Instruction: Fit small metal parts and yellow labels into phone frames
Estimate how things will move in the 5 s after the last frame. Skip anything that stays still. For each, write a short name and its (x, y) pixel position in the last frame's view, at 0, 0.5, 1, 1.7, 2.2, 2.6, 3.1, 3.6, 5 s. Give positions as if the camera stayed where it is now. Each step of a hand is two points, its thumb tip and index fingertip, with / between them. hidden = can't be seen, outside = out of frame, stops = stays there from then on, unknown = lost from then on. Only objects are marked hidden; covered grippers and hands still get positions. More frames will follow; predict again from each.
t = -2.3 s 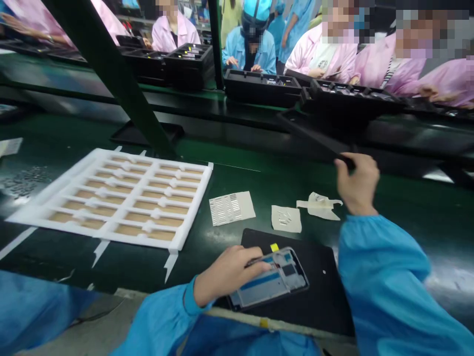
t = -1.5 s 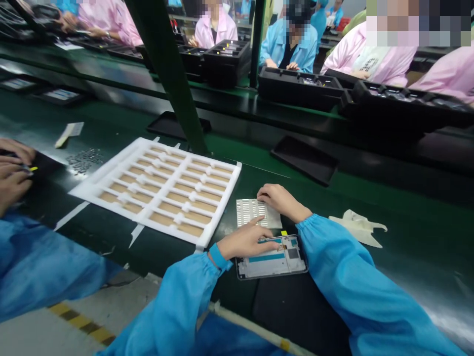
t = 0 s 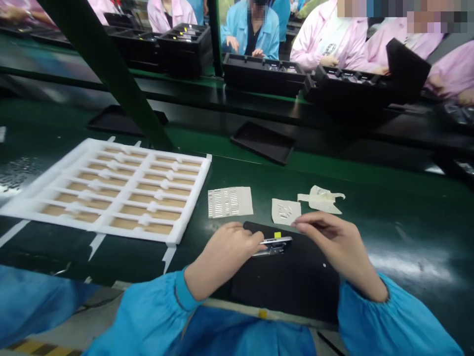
phone frame with yellow label: (263, 244) (275, 254) (285, 256) (285, 256) (278, 250) (232, 241) (221, 241) (222, 240) (293, 266)
left hand: (262, 245)/(252, 246) (281, 257)/(287, 256) (278, 257)/(282, 256) (278, 259)/(282, 257) (269, 251)/(279, 249) (242, 223)/(247, 226) (232, 223)/(236, 224) (231, 223)/(235, 224) (275, 268)/(292, 260)
right hand: (294, 223)/(290, 221) (291, 255)/(291, 254) (300, 258)/(298, 260) (301, 259)/(295, 259) (298, 256)/(284, 249) (244, 191)/(240, 193) (226, 191)/(223, 195) (263, 189)/(262, 193) (320, 269)/(326, 266)

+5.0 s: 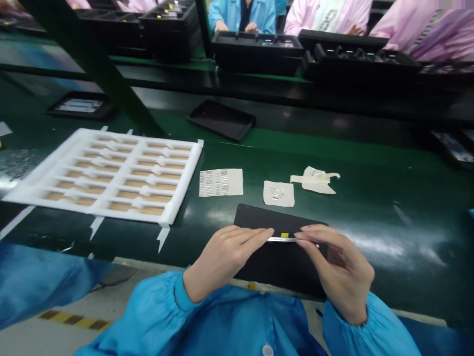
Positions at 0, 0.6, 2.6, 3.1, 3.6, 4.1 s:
phone frame with yellow label: (273, 239) (263, 242) (70, 186) (59, 187) (70, 182) (70, 182)
left hand: (257, 242)/(274, 235) (251, 245)/(261, 242) (44, 183)/(50, 182) (66, 168)/(65, 166) (260, 205)/(266, 195) (315, 200)/(314, 189)
right hand: (301, 242)/(305, 238) (271, 245)/(267, 240) unknown

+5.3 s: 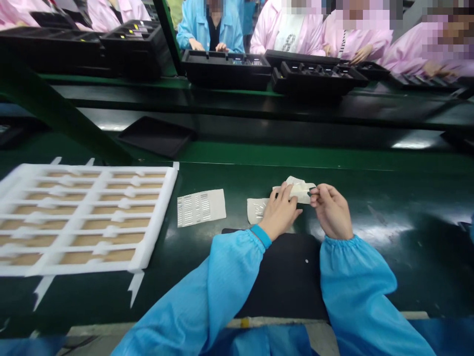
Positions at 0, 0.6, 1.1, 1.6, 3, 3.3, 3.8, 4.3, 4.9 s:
left hand: (300, 210)/(296, 200) (292, 201)/(301, 196) (274, 215)/(277, 215) (267, 212)/(267, 215) (261, 219)/(265, 210) (260, 219)/(264, 210) (261, 215)/(263, 214) (300, 212)/(296, 199) (303, 212)/(299, 196)
right hand: (321, 185)/(317, 188) (308, 196)/(308, 191) (277, 216)/(282, 210) (274, 216)/(274, 211) (273, 209)/(268, 205) (271, 211)/(266, 207) (300, 189)/(298, 191) (303, 188)/(299, 190) (295, 178)/(292, 182)

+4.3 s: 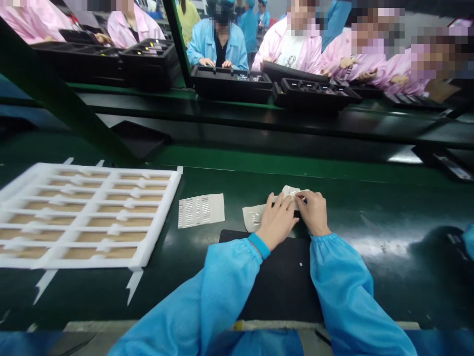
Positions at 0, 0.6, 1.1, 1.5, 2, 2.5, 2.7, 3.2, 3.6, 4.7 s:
left hand: (295, 218)/(292, 205) (298, 219)/(295, 203) (298, 212)/(293, 205) (287, 204)/(291, 199) (264, 217)/(264, 226) (261, 218)/(264, 227) (258, 218)/(261, 218) (258, 224)/(260, 216) (257, 225)/(260, 216) (256, 222)/(259, 218)
right hand: (298, 196)/(295, 197) (291, 186)/(288, 190) (316, 181)/(309, 185) (302, 194)/(296, 200) (270, 214)/(267, 220) (266, 220)/(262, 220) (272, 212)/(267, 213) (266, 209)/(262, 211) (272, 215)/(264, 206) (286, 188)/(283, 189)

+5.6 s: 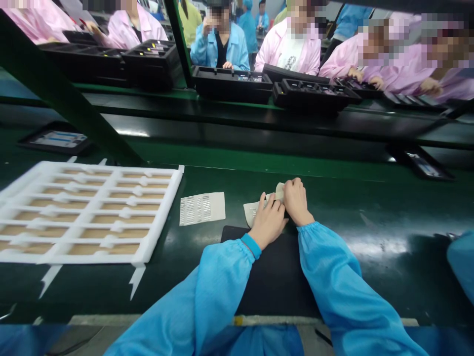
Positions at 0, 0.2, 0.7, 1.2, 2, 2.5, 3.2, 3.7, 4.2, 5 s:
torn cream paper with tape strip: (281, 192) (284, 194) (282, 200) (288, 200) (288, 200) (288, 200) (288, 200) (288, 200) (291, 196) (306, 201)
small paper square holding metal parts: (252, 213) (252, 213) (252, 213) (252, 213) (252, 213) (252, 213) (260, 213) stops
left hand: (288, 219)/(284, 209) (287, 217)/(284, 208) (275, 208)/(278, 206) (268, 214)/(270, 214) (263, 213)/(265, 216) (260, 207)/(263, 209) (257, 217)/(262, 210) (257, 218)/(261, 209) (256, 218)/(262, 211) (254, 218)/(259, 212)
right hand: (287, 187)/(283, 188) (294, 184)/(291, 185) (284, 199)/(289, 198) (270, 215)/(277, 214) (266, 215)/(266, 215) (269, 211)/(263, 210) (267, 204)/(263, 205) (267, 211)/(262, 207) (276, 205)/(271, 199) (287, 207)/(287, 201)

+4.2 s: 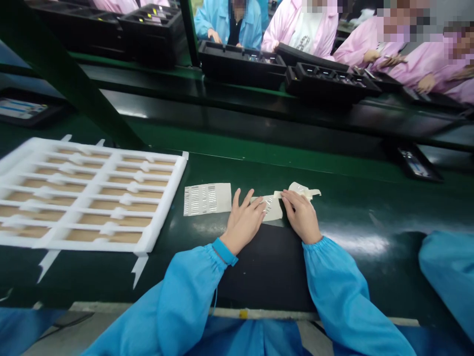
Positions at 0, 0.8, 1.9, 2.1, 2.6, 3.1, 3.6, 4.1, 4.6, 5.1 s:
torn cream paper with tape strip: (302, 192) (317, 198) (276, 180) (284, 187) (285, 182) (287, 183) (277, 178) (273, 175) stops
small paper square holding metal parts: (270, 208) (267, 208) (266, 210) (267, 209) (252, 204) stops
left hand: (264, 212)/(270, 206) (262, 212)/(267, 207) (261, 201)/(268, 202) (260, 198)/(269, 201) (295, 203)/(293, 191) (294, 203)/(293, 191) (276, 187)/(278, 182) (271, 184)/(276, 181) (273, 214)/(280, 221) (268, 219)/(270, 227)
right hand: (285, 200)/(279, 194) (296, 203)/(296, 196) (284, 173)/(277, 169) (293, 172)/(288, 168) (294, 179)/(291, 182) (288, 175)/(291, 178) (292, 184)/(293, 179) (288, 196)/(288, 193) (274, 221)/(279, 218) (265, 225)/(269, 222)

